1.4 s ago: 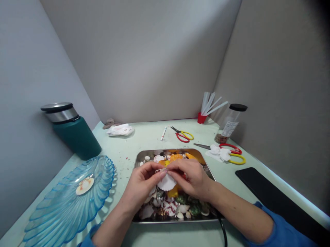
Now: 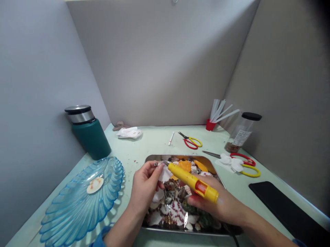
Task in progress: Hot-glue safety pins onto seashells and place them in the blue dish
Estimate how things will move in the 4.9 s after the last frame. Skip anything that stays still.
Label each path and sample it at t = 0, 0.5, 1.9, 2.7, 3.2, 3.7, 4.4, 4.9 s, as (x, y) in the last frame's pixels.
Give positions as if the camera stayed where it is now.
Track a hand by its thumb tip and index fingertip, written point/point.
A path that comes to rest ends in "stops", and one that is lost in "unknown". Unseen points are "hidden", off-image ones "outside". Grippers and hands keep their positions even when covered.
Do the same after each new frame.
yellow hot glue gun: (192, 182) (191, 186) (190, 189) stops
right hand: (188, 198)/(184, 188) (188, 197)/(186, 193) (191, 198)/(190, 197) (190, 200)/(192, 200) (190, 201)/(189, 199) (189, 197)/(185, 193) (189, 196)/(189, 195) (188, 198)/(188, 198)

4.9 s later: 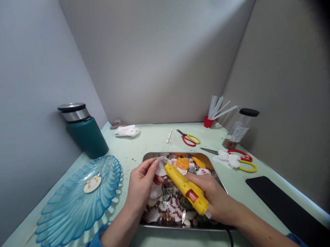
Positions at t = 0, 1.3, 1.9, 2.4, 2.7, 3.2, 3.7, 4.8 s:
white scallop shell with safety pin: (161, 167) (157, 164) (164, 169) (170, 170) (170, 171) (172, 171) (176, 179) (172, 179)
yellow hot glue gun: (186, 187) (186, 187) (181, 197) stops
left hand: (160, 162)/(162, 160) (153, 160)/(155, 161) (161, 165)/(164, 162) (165, 168)/(164, 165) (162, 167)/(166, 165) (164, 169)/(168, 169) (170, 172)/(171, 171) (169, 173)/(168, 168)
right hand: (186, 195)/(186, 195) (201, 195)/(188, 182) (171, 163)/(170, 162) (178, 166)/(175, 166) (180, 169)/(176, 169) (180, 175)/(170, 169) (182, 168)/(173, 169) (179, 171)/(171, 167)

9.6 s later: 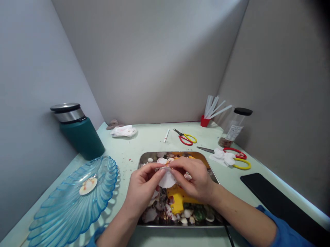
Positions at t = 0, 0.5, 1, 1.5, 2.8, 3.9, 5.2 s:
white scallop shell with safety pin: (167, 178) (167, 180) (169, 180) (166, 179) (167, 184) (169, 182) (91, 185)
left hand: (166, 170)/(167, 168) (163, 168)/(165, 173) (165, 169)/(167, 167) (164, 169)/(165, 167) (165, 170)/(164, 176) (168, 173)/(169, 168) (97, 171)/(96, 169)
right hand: (173, 171)/(170, 170) (175, 174)/(168, 171) (175, 169)/(172, 172) (175, 169)/(177, 177) (176, 173)/(179, 183) (176, 171)/(182, 180) (178, 166)/(177, 174)

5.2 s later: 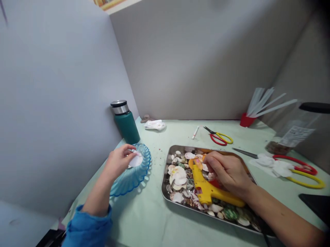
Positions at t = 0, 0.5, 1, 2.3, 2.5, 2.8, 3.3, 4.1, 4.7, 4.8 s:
yellow hot glue gun: (207, 187) (207, 187) (207, 187) (237, 154) (226, 157) (215, 172) (210, 189) stops
left hand: (139, 152)/(137, 150) (134, 166)/(132, 160) (141, 156)/(138, 160) (191, 168)/(189, 172) (187, 167)/(188, 170) (188, 167)/(188, 170) (191, 168)/(193, 170) (185, 166)/(187, 169) (188, 165)/(189, 169) (187, 163)/(188, 166)
right hand: (209, 159)/(206, 167) (208, 160)/(207, 168) (207, 160)/(207, 170) (240, 166)/(232, 171) (221, 167)/(220, 158) (227, 181)/(215, 167) (196, 171)/(198, 171) (197, 169)/(200, 175) (195, 177)/(197, 179) (194, 180)/(192, 176)

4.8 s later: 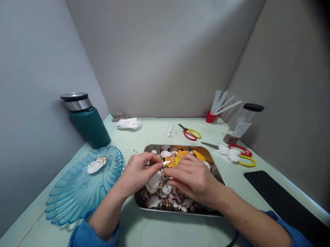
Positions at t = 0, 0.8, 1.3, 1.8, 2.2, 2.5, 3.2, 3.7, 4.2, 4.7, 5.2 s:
yellow hot glue gun: (179, 160) (179, 160) (179, 160) (186, 178) (198, 151) (189, 156) (183, 177) (183, 176) (182, 179) (183, 177) (182, 180)
silver safety pin: (166, 163) (170, 167) (170, 168) (166, 160) (164, 158) (161, 154) stops
left hand: (162, 164)/(163, 167) (168, 169)/(171, 169) (168, 168)/(170, 169) (161, 162)/(162, 164) (159, 159)/(160, 159) (157, 155)/(158, 158) stops
right hand: (169, 182)/(167, 178) (175, 168)/(172, 168) (174, 168)/(172, 170) (195, 187)/(192, 176) (201, 168)/(195, 159) (183, 166)/(182, 164) (187, 177)/(181, 169) (190, 176)/(182, 168) (190, 178)/(181, 172) (189, 177)/(182, 168) (189, 180)/(180, 171)

